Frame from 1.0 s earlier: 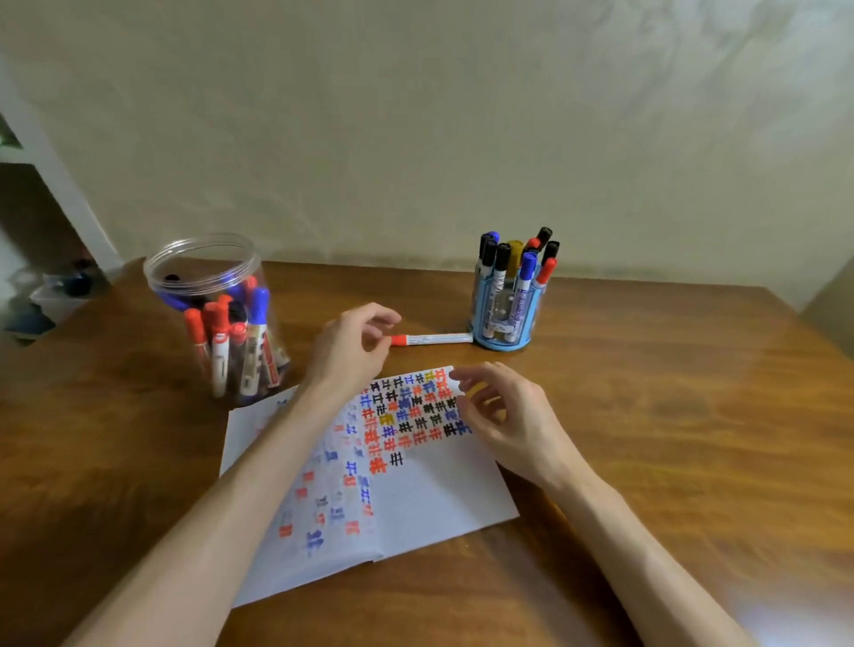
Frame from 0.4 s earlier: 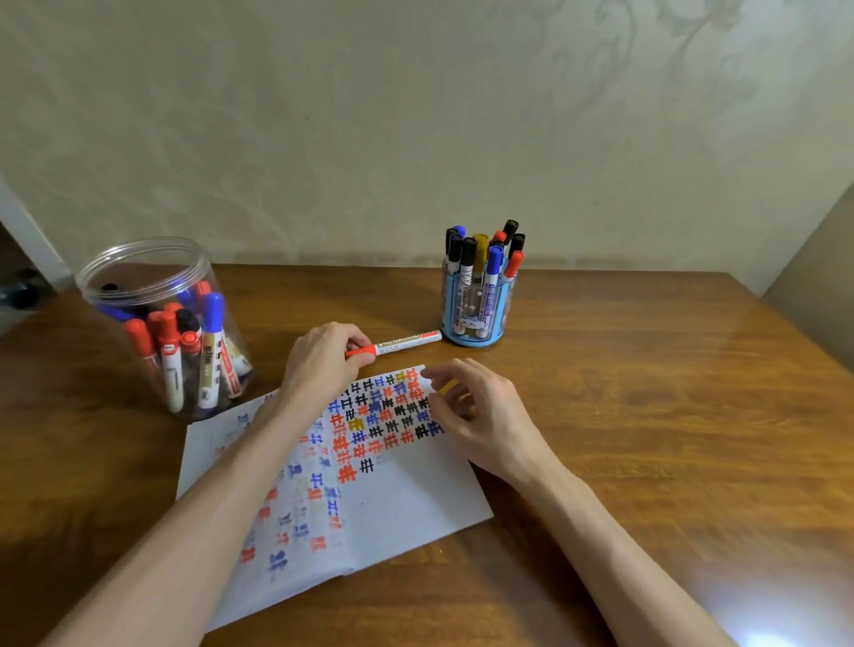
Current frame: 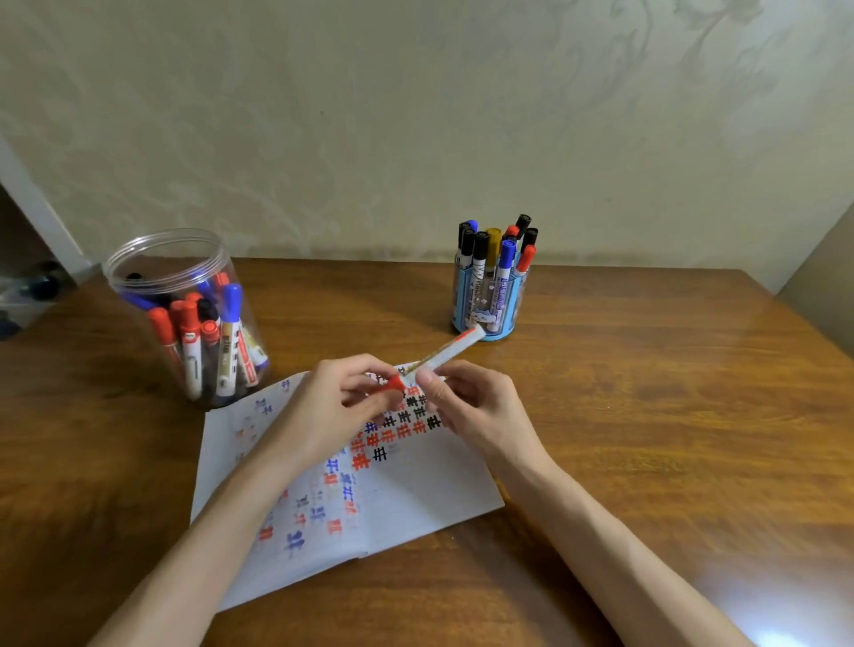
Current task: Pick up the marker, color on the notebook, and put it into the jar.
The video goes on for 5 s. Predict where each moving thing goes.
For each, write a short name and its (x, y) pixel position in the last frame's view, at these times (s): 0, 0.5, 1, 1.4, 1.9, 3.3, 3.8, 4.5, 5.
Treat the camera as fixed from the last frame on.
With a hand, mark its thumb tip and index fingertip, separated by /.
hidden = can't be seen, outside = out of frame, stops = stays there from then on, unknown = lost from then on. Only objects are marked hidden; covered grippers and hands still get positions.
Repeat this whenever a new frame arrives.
red whiteboard marker: (434, 359) (436, 385) (482, 370) (447, 400) (443, 410) (448, 410) (453, 405) (456, 390) (415, 411)
red marker cap: (392, 384) (386, 409) (344, 398) (338, 401) (339, 405) (340, 406) (339, 406) (354, 418) (356, 416)
left hand: (402, 397)/(405, 378) (391, 409)/(402, 413) (350, 402)/(358, 396) (354, 407)/(356, 391) (357, 412)/(356, 390) (358, 413)/(355, 389) (357, 413)/(355, 392) (365, 432)/(375, 394) (369, 430)/(378, 401)
right hand: (420, 372)/(418, 378) (417, 372)/(415, 398) (459, 361)/(455, 380) (405, 406)/(408, 404) (404, 417)/(403, 421) (408, 413)/(411, 425) (415, 412)/(416, 425) (418, 387)/(425, 396) (400, 403)/(389, 404)

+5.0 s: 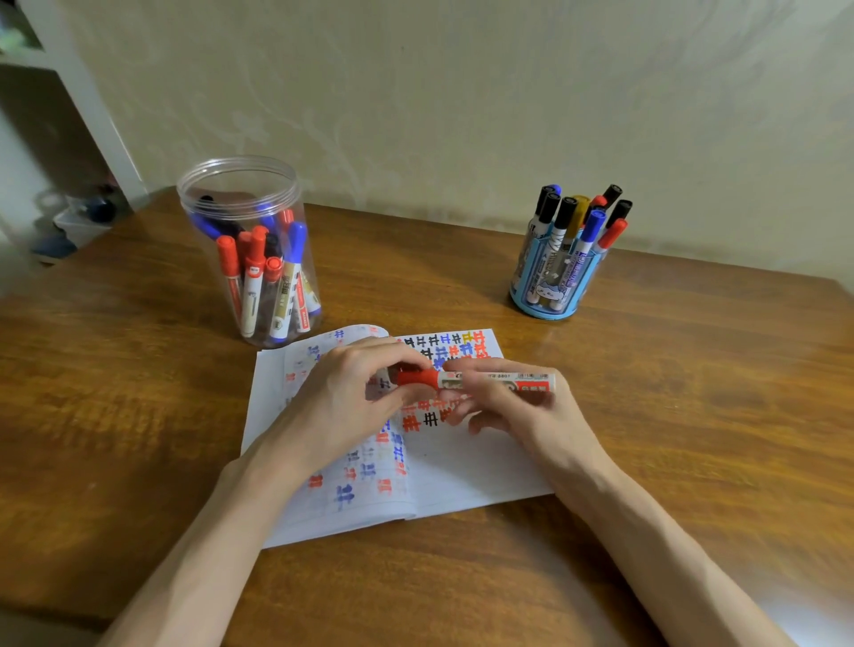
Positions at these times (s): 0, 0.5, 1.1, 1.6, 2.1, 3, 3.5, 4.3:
red whiteboard marker: (478, 382) (468, 377) (457, 371) (343, 228) (200, 114) (243, 177) hidden hidden
red marker cap: (416, 378) (413, 373) (409, 359) (315, 182) (157, 36) (219, 134) hidden hidden
left hand: (431, 393)/(440, 365) (429, 386)/(436, 359) (431, 371)/(431, 357) (326, 205)/(338, 172) (175, 64)/(142, 7) (229, 146)/(210, 110) (272, 188)/(260, 191) (429, 369)/(431, 332)
right hand: (466, 370)/(452, 370) (483, 376)/(474, 379) (473, 377)/(465, 374) (435, 403)/(432, 350) (433, 407)/(425, 370) (435, 400)/(427, 366) (436, 395)/(427, 366) (440, 423)/(427, 399)

